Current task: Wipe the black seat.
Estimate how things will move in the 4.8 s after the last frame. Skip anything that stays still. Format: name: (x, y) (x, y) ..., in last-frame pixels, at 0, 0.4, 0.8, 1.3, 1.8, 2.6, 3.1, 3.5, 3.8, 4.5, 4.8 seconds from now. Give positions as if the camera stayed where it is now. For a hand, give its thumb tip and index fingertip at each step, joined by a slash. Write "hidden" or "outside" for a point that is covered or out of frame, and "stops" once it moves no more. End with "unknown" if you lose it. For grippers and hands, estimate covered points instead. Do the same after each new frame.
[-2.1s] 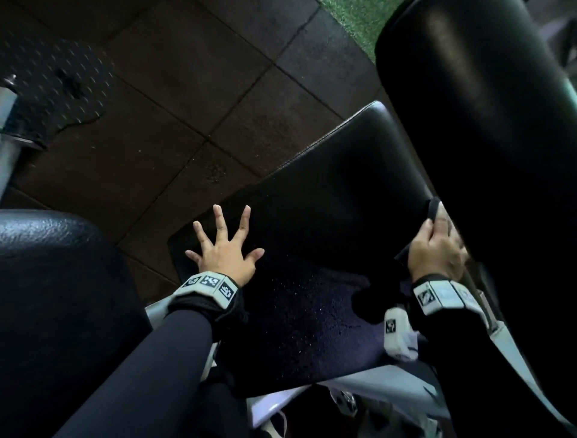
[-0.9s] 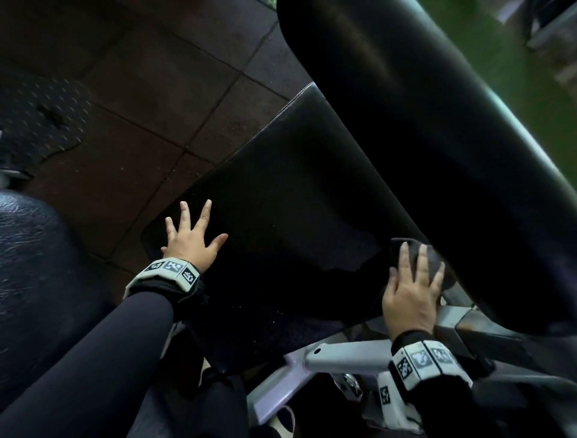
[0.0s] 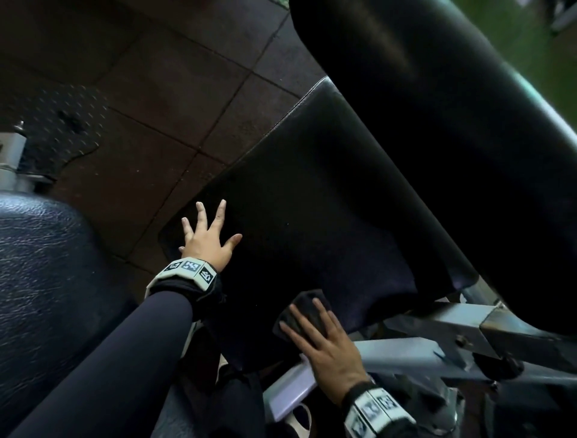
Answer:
dark gray cloth: (304, 318) (344, 256) (299, 319) (307, 255) (345, 273) (303, 268) (279, 194) (300, 254) (293, 193) (308, 199) (283, 164)
left hand: (239, 234)/(221, 200) (239, 234)/(221, 200) (239, 234)/(221, 201) (239, 234)/(223, 200) (241, 234)/(221, 205) (336, 290)/(317, 253) (304, 203)/(292, 175) (330, 262)/(313, 236) (317, 203)/(303, 179) (336, 212)/(327, 185) (306, 175)/(300, 149)
right hand: (310, 349)/(286, 320) (335, 280)/(324, 249) (311, 350)/(283, 321) (303, 284)/(287, 254) (346, 309)/(323, 270) (381, 231)/(400, 205) (380, 229)/(397, 206) (383, 226)/(396, 210) (382, 226)/(395, 208) (381, 226)/(395, 205) (374, 218)/(395, 200)

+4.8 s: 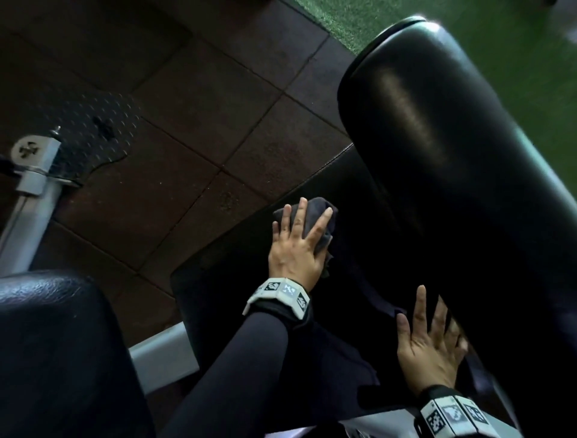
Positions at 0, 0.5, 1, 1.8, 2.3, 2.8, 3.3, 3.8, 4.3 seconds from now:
dark gray cloth: (307, 225) (265, 277) (244, 231) (246, 255) (286, 384) (274, 373) (254, 410) (227, 358) (283, 376)
left hand: (329, 241)/(326, 211) (292, 286)/(276, 259) (263, 237)/(251, 215) (269, 267)/(257, 236) (317, 394)/(303, 360) (302, 378)/(290, 347) (283, 412)/(267, 383) (253, 358)/(235, 335) (312, 382)/(298, 351)
right hand: (398, 309)/(422, 286) (396, 310)/(420, 287) (400, 309)/(418, 288) (401, 322)/(420, 290) stops

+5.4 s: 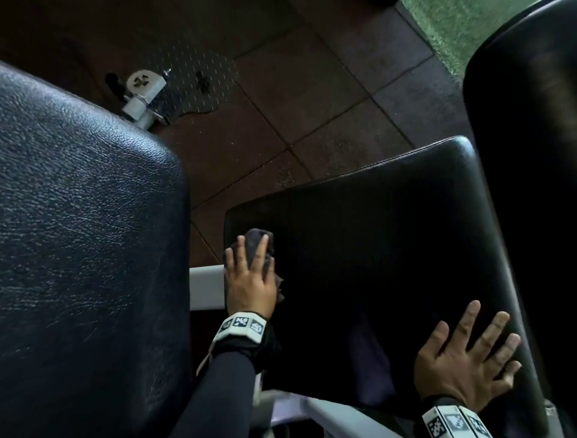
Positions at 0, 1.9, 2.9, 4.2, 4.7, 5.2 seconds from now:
dark gray cloth: (254, 254) (263, 237) (398, 150) (319, 184) (301, 185) (251, 199)
left hand: (274, 262)/(266, 239) (287, 248)/(281, 225) (407, 149)/(407, 145) (328, 177)/(330, 173) (313, 182)/(312, 180) (258, 188)/(254, 187)
right hand: (443, 328)/(476, 305) (442, 323)/(477, 298) (400, 248)/(470, 230) (408, 222)/(464, 223) (400, 232)/(465, 223) (402, 234)/(469, 224)

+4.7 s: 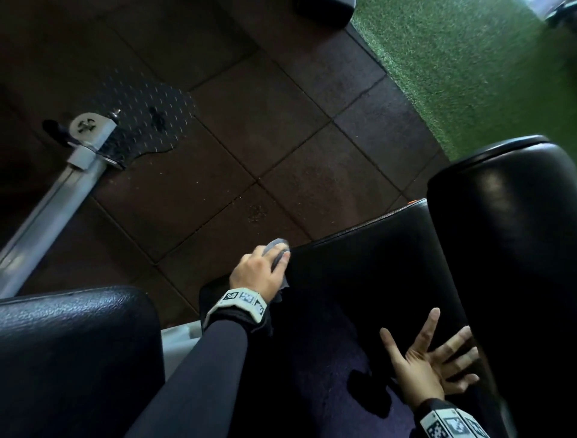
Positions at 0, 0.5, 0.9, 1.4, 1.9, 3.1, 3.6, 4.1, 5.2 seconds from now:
dark gray cloth: (276, 256) (225, 272) (205, 301) (220, 406) outside (384, 427) outside outside outside
left hand: (288, 255)/(285, 246) (231, 262)/(226, 256) (213, 295)/(199, 284) (230, 399)/(212, 383) outside/(221, 432) (312, 426)/(342, 400) (314, 430)/(338, 391) (310, 428)/(339, 392) (286, 430)/(332, 386)
right hand: (380, 326)/(438, 304) (383, 328)/(441, 307) (378, 327)/(436, 308) (386, 336)/(435, 312) (411, 414)/(450, 388) outside/(373, 412) outside outside outside

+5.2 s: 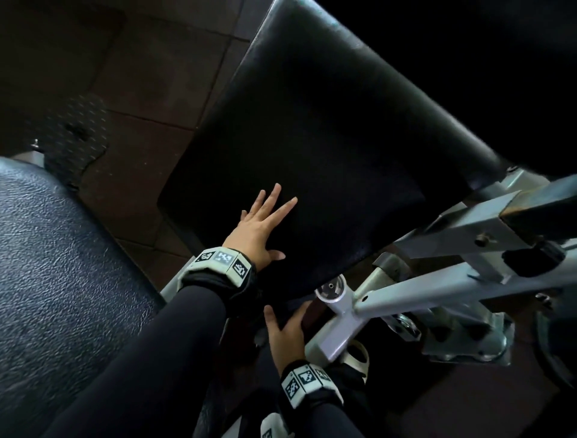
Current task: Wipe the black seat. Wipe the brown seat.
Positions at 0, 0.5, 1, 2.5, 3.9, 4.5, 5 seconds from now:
dark gray cloth: (284, 305) (406, 243) hidden hidden hidden hidden hidden
left hand: (281, 257)/(294, 197) (293, 247)/(297, 202) unknown
right hand: (268, 307)/(308, 294) (387, 255)/(418, 229) unknown

